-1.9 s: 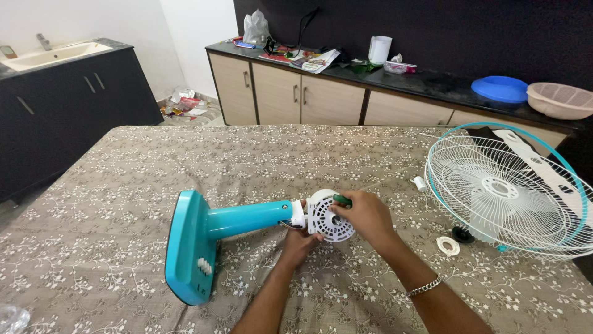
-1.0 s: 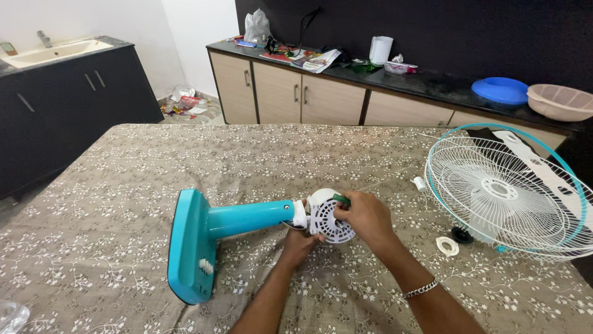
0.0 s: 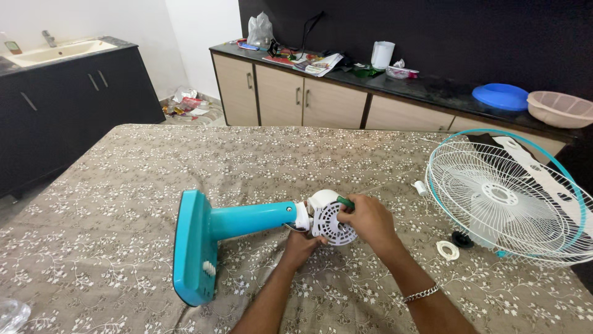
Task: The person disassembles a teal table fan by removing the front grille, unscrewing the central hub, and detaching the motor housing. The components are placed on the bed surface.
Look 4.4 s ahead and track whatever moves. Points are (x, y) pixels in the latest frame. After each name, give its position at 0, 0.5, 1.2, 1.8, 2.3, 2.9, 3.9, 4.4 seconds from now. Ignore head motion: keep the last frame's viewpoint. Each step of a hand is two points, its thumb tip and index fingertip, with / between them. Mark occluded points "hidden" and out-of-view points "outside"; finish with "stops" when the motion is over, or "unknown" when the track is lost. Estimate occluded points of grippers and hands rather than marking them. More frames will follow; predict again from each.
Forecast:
green-handled screwdriver: (345, 202) (402, 204) (428, 229) (357, 234) (359, 231) (370, 223) (354, 256) (349, 254)
white round perforated motor cover: (335, 224) (338, 222) (339, 222) (337, 221) (337, 218) stops
left hand: (329, 239)/(320, 219) (327, 239)/(319, 220) (328, 240)/(313, 214) (325, 235)/(319, 222) (315, 269)/(301, 254) (331, 240)/(336, 192) (337, 239)/(340, 192) (340, 248)/(337, 190)
right hand: (340, 218)/(346, 212) (390, 215)/(395, 216) (415, 234)/(421, 240) (340, 233)/(347, 214) (347, 228)/(357, 207) (362, 222)/(357, 207) (357, 247)/(345, 252) (348, 241)/(339, 248)

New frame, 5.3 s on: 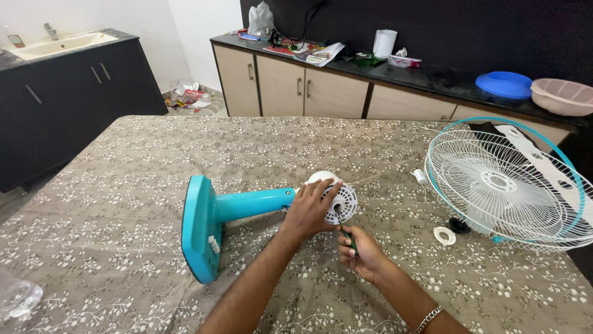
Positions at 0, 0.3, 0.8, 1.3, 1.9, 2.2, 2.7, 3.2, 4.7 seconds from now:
green-handled screwdriver: (348, 238) (348, 238) (346, 238) (343, 220) (341, 219) (346, 237) (347, 228) (347, 228) (373, 217)
right hand: (348, 228)/(340, 231) (347, 228)/(339, 232) (346, 229)/(336, 233) (345, 223)/(339, 232) (344, 229)/(346, 235) (345, 226)/(333, 230) (347, 220)/(341, 227) (347, 220)/(342, 226) (352, 217)/(362, 219)

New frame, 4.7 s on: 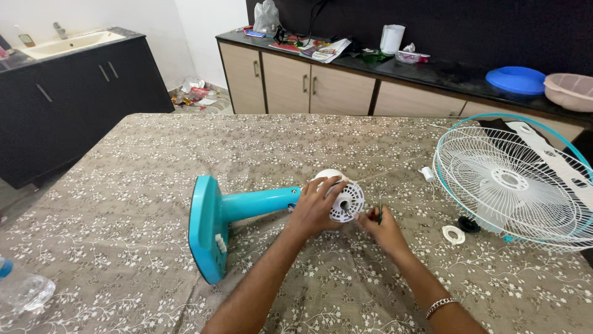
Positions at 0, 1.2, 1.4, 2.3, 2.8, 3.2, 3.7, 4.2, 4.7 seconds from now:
green-handled screwdriver: (379, 215) (381, 185) (376, 184) (351, 186) (357, 182) (368, 192) (380, 199) (374, 205) (359, 214)
white round perforated motor cover: (346, 202) (343, 217) (342, 219) (342, 219) (343, 220) (341, 223) (344, 230) (342, 222) (338, 203)
white cylindrical motor housing: (330, 174) (332, 186) (333, 187) (331, 186) (331, 186) (334, 188) (338, 193) (334, 191) (330, 178)
left hand: (343, 223)/(345, 181) (339, 212)/(345, 200) (338, 214)/(344, 203) (343, 219)/(343, 205) (344, 224)/(344, 205) (346, 230)/(345, 202) (339, 237)/(341, 225) (339, 219)/(335, 217) (333, 190)/(331, 187)
right hand: (357, 216)/(368, 217) (391, 177)/(383, 182) (383, 174)/(373, 181) (346, 186)/(341, 173) (351, 177)/(350, 171) (361, 188)/(361, 184) (376, 193)/(370, 191) (367, 203)/(363, 209) (347, 213)/(343, 213)

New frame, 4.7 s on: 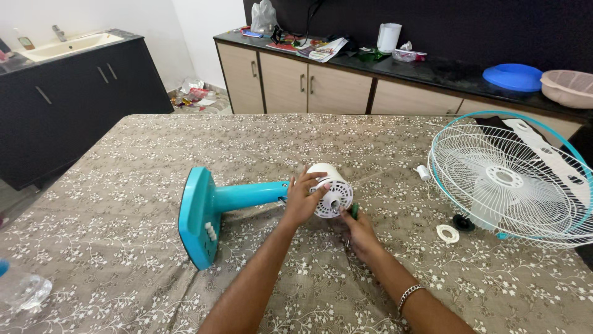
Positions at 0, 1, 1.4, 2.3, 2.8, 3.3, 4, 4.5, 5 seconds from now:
green-handled screwdriver: (354, 211) (362, 215) (366, 220) (371, 216) (360, 228) (358, 228) (355, 228) stops
white round perforated motor cover: (334, 199) (336, 214) (339, 225) (344, 208) (331, 221) (329, 225) (333, 239) (333, 244) (334, 245)
left hand: (328, 187)/(327, 184) (332, 209)/(325, 208) (333, 215)/(328, 210) (309, 214)/(313, 193) (328, 222)/(319, 208) (327, 223)/(325, 218) (331, 232)/(330, 228) (333, 234)/(332, 234) (334, 236)/(333, 233)
right hand: (342, 209)/(338, 210) (352, 213)/(346, 214) (356, 219)/(351, 220) (358, 213)/(362, 204) (346, 227)/(349, 215) (343, 228)/(343, 221) (363, 219)/(348, 226) (341, 236)/(334, 232) (341, 240)/(337, 235)

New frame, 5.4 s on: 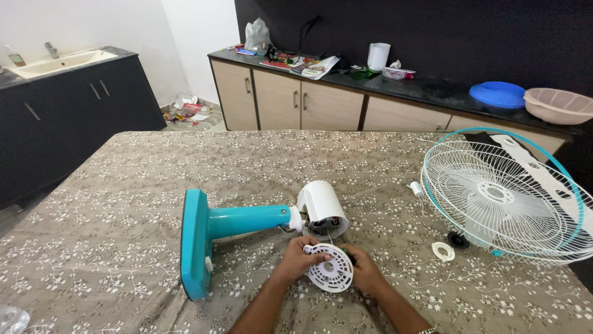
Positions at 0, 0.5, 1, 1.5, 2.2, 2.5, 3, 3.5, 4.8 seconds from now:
green-handled screwdriver: (348, 255) (413, 234) (425, 241) (391, 261) (435, 222) (425, 219) (418, 220) (485, 208) (380, 237)
white round perforated motor cover: (329, 267) (325, 257) (327, 256) (328, 247) (404, 209) (403, 197) (403, 196) (472, 195) (467, 209)
left hand: (327, 257)/(324, 252) (323, 248)/(319, 244) (323, 246)/(319, 244) (318, 240)/(316, 238) (314, 237)/(304, 221) (309, 235)/(303, 225) (307, 233)/(299, 227) (300, 229)/(293, 226) (284, 208)/(293, 213)
right hand: (337, 262)/(332, 253) (408, 237)/(411, 235) (417, 244)/(421, 244) (387, 239)/(374, 243) (425, 221)/(424, 214) (418, 221)/(418, 212) (416, 221)/(413, 214) (475, 215)/(483, 210) (374, 237)/(377, 229)

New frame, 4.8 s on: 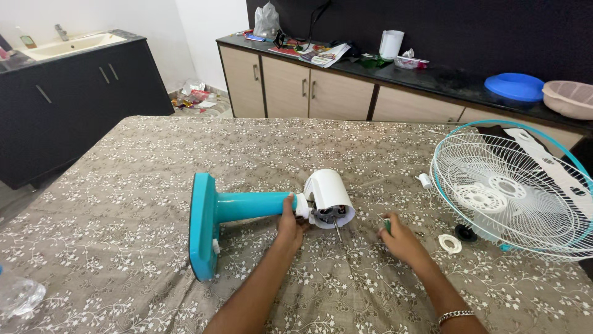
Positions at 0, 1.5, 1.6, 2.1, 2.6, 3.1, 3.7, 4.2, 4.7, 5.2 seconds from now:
teal table fan body: (245, 206) (237, 191) (236, 190) (241, 171) (243, 168) (248, 164) (244, 163) (243, 163) (236, 166) (236, 173)
green-handled screwdriver: (387, 225) (399, 239) (399, 239) (399, 239) (399, 239) (399, 239) (399, 239) (399, 239) (399, 239) hidden
white cylindrical motor housing: (329, 194) (325, 210) (326, 213) (330, 218) (323, 229) (323, 236) (327, 232) (325, 234) (329, 233) (352, 228)
left hand: (290, 194)/(300, 199) (285, 192)/(296, 198) (283, 192)/(297, 198) (281, 179)/(304, 191) (280, 182)/(302, 197) (286, 189)/(300, 202) (280, 189)/(297, 200) (278, 187)/(295, 198) (277, 189)/(292, 197) (277, 193)/(291, 200)
right hand: (381, 226)/(384, 217) (347, 220)/(345, 201) (347, 218)/(345, 199) (367, 216)/(342, 196) (353, 218)/(343, 191) (350, 234)/(340, 207) (357, 227)/(342, 205) (346, 256)/(343, 205) (345, 259)/(348, 212) (366, 253)/(366, 203)

